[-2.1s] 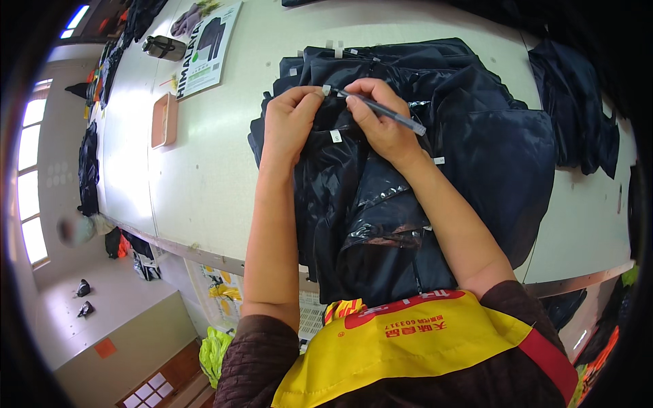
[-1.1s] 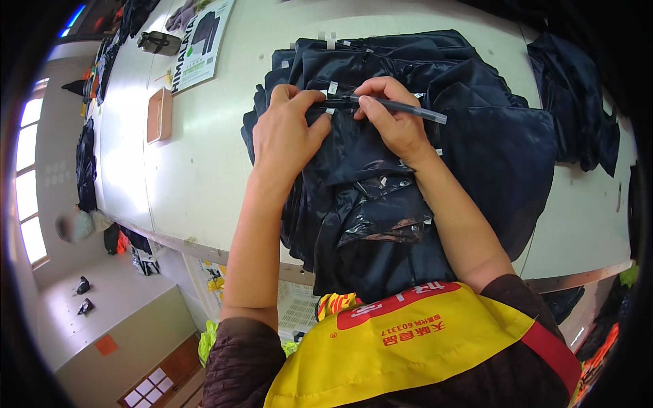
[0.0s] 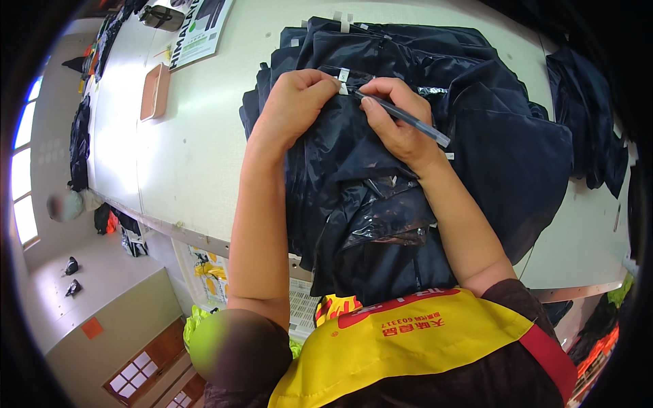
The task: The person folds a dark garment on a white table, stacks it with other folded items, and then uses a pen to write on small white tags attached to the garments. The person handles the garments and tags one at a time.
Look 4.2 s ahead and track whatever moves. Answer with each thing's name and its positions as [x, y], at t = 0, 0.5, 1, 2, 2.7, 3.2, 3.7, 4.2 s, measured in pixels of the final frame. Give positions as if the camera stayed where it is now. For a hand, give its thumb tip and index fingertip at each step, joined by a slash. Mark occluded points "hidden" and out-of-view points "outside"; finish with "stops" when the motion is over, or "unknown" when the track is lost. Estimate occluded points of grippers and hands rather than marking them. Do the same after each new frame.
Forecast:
black and grey pen: [401, 116] [396, 120] [400, 115] [400, 94] [386, 104] [391, 100] [426, 85] [405, 99]
small bundle of dark garment pieces: [372, 184] [370, 184] [368, 184] [369, 175] [368, 177] [367, 179] [362, 162] [374, 172]
left hand: [336, 82]/[340, 88] [333, 82]/[338, 88] [333, 85]/[338, 92] [328, 98]/[313, 85] [326, 78]/[325, 83] [326, 79]/[325, 82] [388, 174]/[388, 170] [332, 80]/[338, 62]
right hand: [365, 105]/[367, 93] [360, 106]/[363, 93] [363, 102]/[365, 92] [361, 83]/[361, 74] [350, 93]/[354, 80] [353, 90]/[355, 81] [386, 69]/[383, 57] [370, 83]/[373, 74]

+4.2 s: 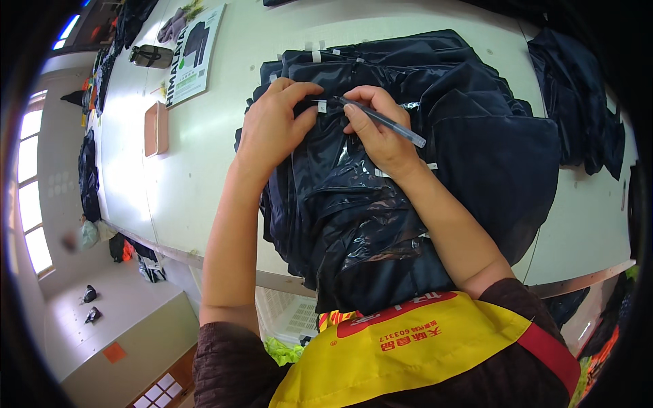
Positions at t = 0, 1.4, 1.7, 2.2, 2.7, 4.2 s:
black and grey pen: [383, 120] [378, 122] [398, 100] [588, 184] [519, 197] [505, 172]
small bundle of dark garment pieces: [362, 194] [366, 197] [365, 191] [374, 182] [368, 141] [204, 211]
large stack of dark garment pieces: [413, 153] [413, 153] [413, 153] [413, 153] [419, 159] [391, 138]
left hand: [312, 111]/[316, 92] [316, 94]/[321, 98] [312, 93]/[308, 114] [336, 266]/[312, 201] [346, 211]/[331, 194] [275, 182]/[274, 190]
right hand: [347, 110]/[349, 100] [344, 112]/[346, 101] [367, 80]/[352, 68] [564, 148]/[577, 111] [512, 179]/[533, 162] [496, 159]/[519, 135]

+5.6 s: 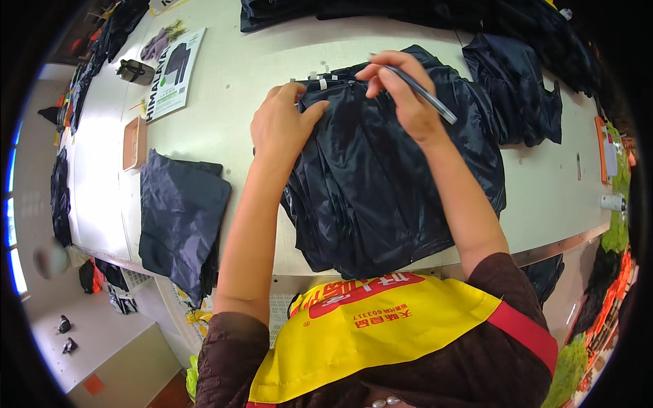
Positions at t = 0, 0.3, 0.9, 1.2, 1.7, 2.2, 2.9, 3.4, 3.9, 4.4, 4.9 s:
black and grey pen: [416, 88] [384, 92] [385, 94] [378, 102] [373, 103] [373, 103] [412, 82] [409, 93] [408, 98] [401, 96] [399, 94]
left hand: [321, 103]/[297, 94] [338, 103]/[321, 94] [327, 88]/[327, 96] [326, 86]/[325, 94] [323, 89]/[324, 93] [323, 89]/[324, 92] [374, 172]/[377, 165] [358, 95]/[345, 82] [358, 81]/[350, 83] stops
right hand: [384, 73]/[372, 60] [362, 79]/[347, 72] [353, 84]/[352, 76] [347, 91]/[347, 86] [342, 95]/[345, 87] [341, 95]/[344, 88] [380, 77]/[375, 77] [384, 78]/[382, 75] [381, 84]/[381, 82] [375, 85]/[374, 84] [374, 85]/[375, 84]

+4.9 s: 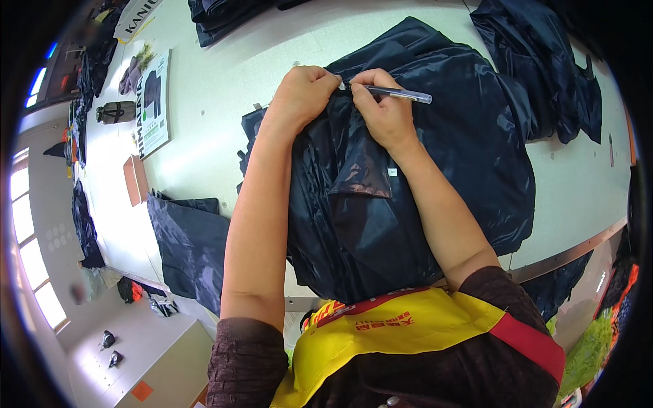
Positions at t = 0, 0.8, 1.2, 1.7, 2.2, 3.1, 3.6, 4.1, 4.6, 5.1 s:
black and grey pen: [390, 92] [391, 96] [395, 94] [380, 98] [376, 102] [387, 118] [388, 119] [430, 95] [406, 111] [394, 117]
large stack of dark garment pieces: [393, 165] [394, 168] [395, 161] [420, 165] [421, 169] [394, 165] stops
left hand: [336, 77]/[332, 86] [364, 153]/[355, 142] [325, 126]/[309, 112] [324, 114]/[312, 118] [323, 112]/[315, 112] [325, 106]/[326, 109] [326, 106]/[327, 109] [365, 154]/[364, 140] [335, 123]/[332, 106] [334, 107]/[330, 103]
right hand: [355, 87]/[356, 84] [349, 95]/[346, 91] [356, 88]/[353, 87] [345, 88]/[344, 89] [345, 95]/[344, 90] [351, 114]/[354, 105] [349, 115]/[350, 105] [393, 84]/[386, 78] [367, 102]/[365, 98] [357, 112]/[358, 105]

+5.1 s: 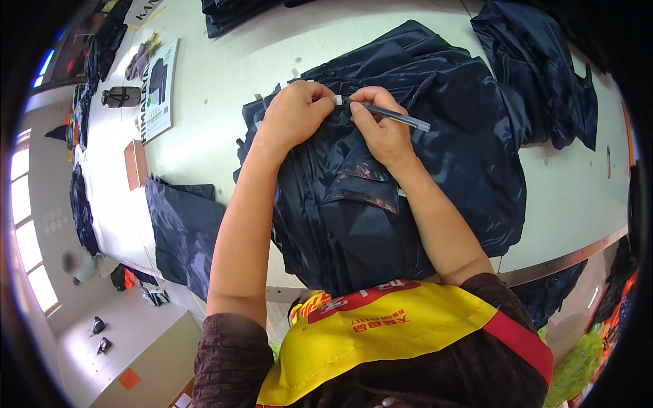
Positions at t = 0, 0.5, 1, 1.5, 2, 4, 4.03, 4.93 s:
black and grey pen: [388, 113] [383, 114] [398, 109] [394, 100] [390, 98] [387, 111] [388, 112] [373, 133]
left hand: [331, 101]/[328, 98] [328, 100]/[325, 100] [330, 103]/[326, 97] [377, 160]/[372, 151] [329, 95]/[319, 93] [321, 142]/[305, 130] [323, 140]/[308, 130] [316, 121]/[321, 124]
right hand: [352, 107]/[354, 100] [349, 107]/[352, 101] [357, 101]/[357, 97] [355, 92]/[355, 85] [352, 92]/[352, 85] [350, 108]/[348, 102] [350, 110]/[348, 104] [337, 132]/[339, 123]

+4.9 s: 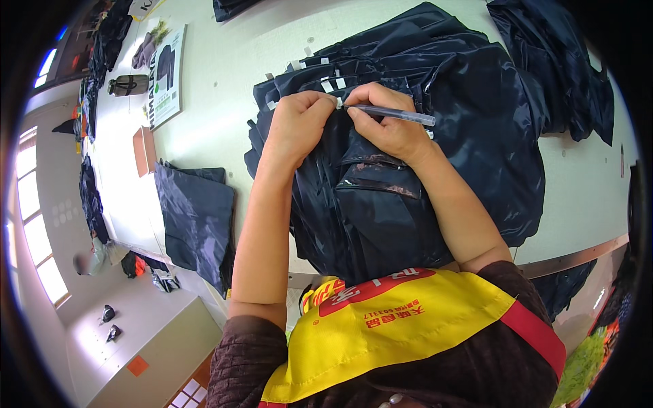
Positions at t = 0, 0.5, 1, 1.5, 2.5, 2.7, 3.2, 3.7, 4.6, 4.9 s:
black and grey pen: [391, 113] [416, 91] [393, 84] [389, 92] [394, 92] [437, 79] [407, 87] [398, 94] [404, 91] [420, 71]
left hand: [331, 100]/[336, 104] [350, 124]/[349, 117] [351, 111]/[331, 98] [327, 81]/[323, 85] [325, 79]/[324, 83] [376, 128]/[375, 117] [336, 100]/[322, 93] [338, 80]/[338, 85] [342, 86]/[338, 86] [375, 161]/[380, 141]
right hand: [353, 111]/[355, 102] [375, 86]/[372, 80] [356, 83]/[353, 75] [351, 89]/[352, 79] [356, 86]/[355, 78] [400, 63]/[394, 53] [370, 80]/[369, 74] [361, 89]/[362, 80] [365, 84]/[364, 78] [377, 62]/[371, 53]

